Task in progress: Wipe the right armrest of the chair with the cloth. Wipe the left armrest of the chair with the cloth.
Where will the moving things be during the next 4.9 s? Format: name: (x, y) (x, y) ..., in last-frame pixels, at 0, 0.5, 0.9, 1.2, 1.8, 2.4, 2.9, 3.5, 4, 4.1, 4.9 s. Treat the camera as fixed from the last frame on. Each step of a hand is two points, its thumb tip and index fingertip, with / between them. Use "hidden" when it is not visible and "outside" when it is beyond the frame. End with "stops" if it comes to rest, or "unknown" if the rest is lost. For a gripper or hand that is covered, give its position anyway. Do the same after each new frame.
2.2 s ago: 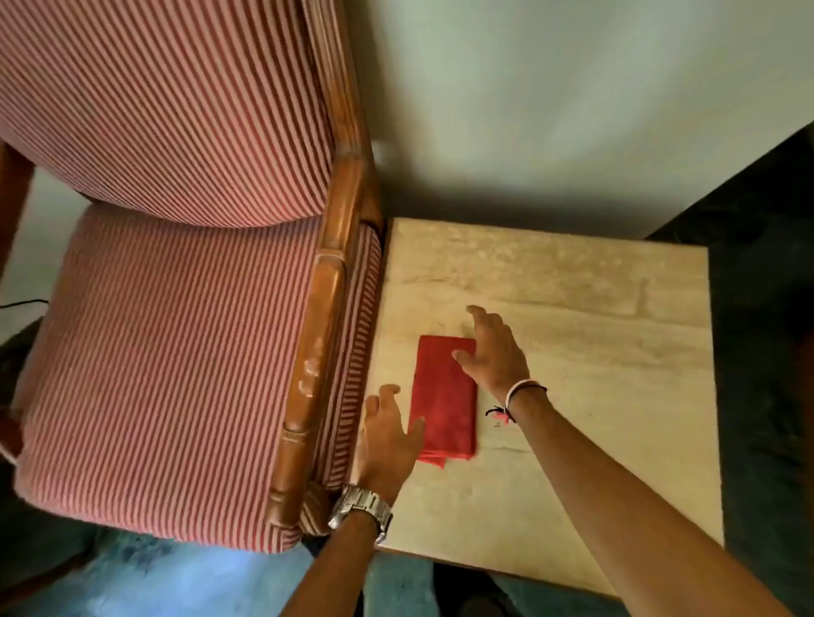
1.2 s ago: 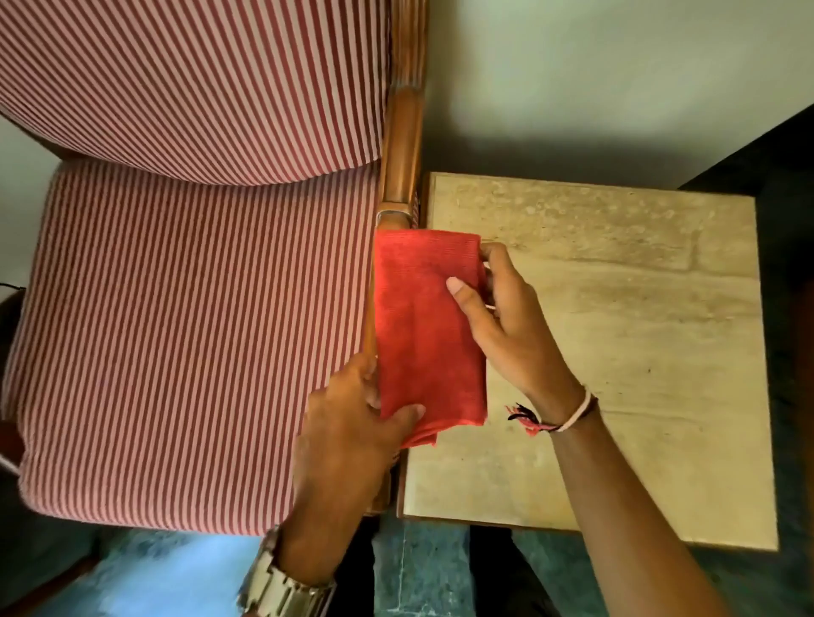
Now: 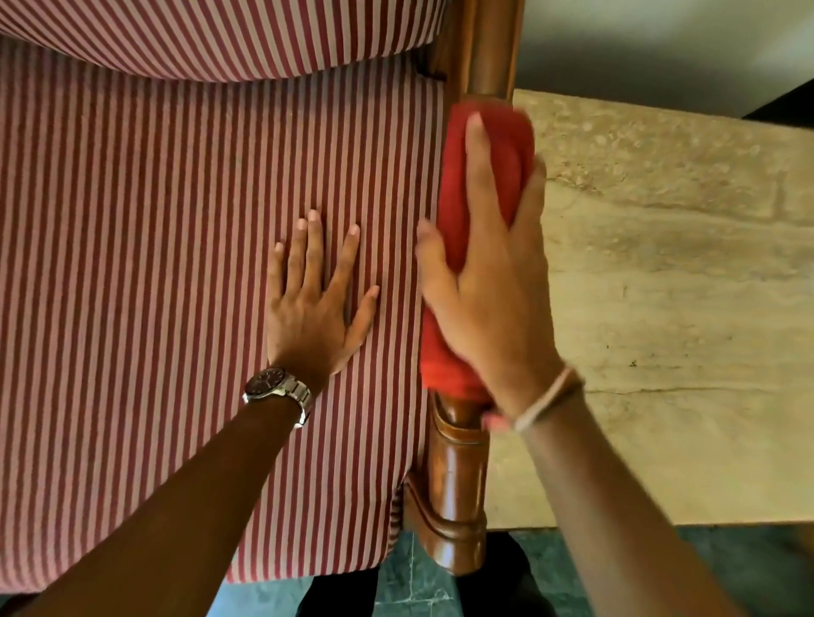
folded red cloth: (476, 252) (473, 273) (468, 366) (472, 243) (472, 352) (473, 334) (470, 339) (462, 262) outside outside outside
left hand: (370, 288)/(344, 228) (368, 287)/(344, 226) (367, 285)/(344, 226) (368, 288)/(344, 228) (364, 286)/(339, 227) (364, 287)/(339, 229) (365, 286)/(339, 234) (449, 317)/(425, 329) outside outside outside
right hand: (428, 218)/(490, 123) (418, 245)/(473, 142) (409, 352)/(445, 250) (417, 238)/(449, 129) (402, 342)/(443, 239) (403, 313)/(451, 222) (400, 319)/(447, 228) (507, 139)/(499, 141) outside outside outside

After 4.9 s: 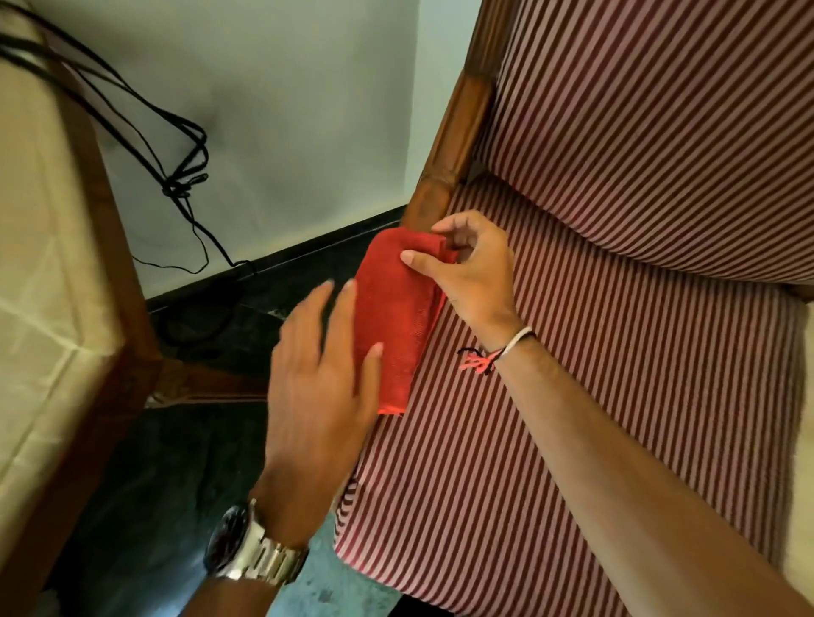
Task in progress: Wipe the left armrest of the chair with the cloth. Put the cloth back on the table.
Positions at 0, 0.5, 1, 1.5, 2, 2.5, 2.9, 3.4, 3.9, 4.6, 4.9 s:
folded red cloth: (392, 318) (392, 317) (392, 310) (396, 306) (391, 318) (390, 324) (392, 314) (385, 332) (612, 368) outside outside
left hand: (372, 339)/(338, 284) (422, 315)/(421, 259) (420, 317)/(425, 261) (430, 315)/(428, 263) (419, 333)/(420, 278) (417, 337)/(424, 279) (420, 332)/(425, 270) (379, 339)/(343, 357) (597, 374)/(567, 392) outside outside
right hand: (405, 250)/(431, 234) (453, 355)/(470, 318) (452, 355)/(469, 318) (451, 355)/(469, 317) (450, 355)/(470, 317) (451, 356)/(470, 318) (450, 355)/(468, 317) (413, 284)/(418, 280) (628, 311)/(654, 303) outside outside

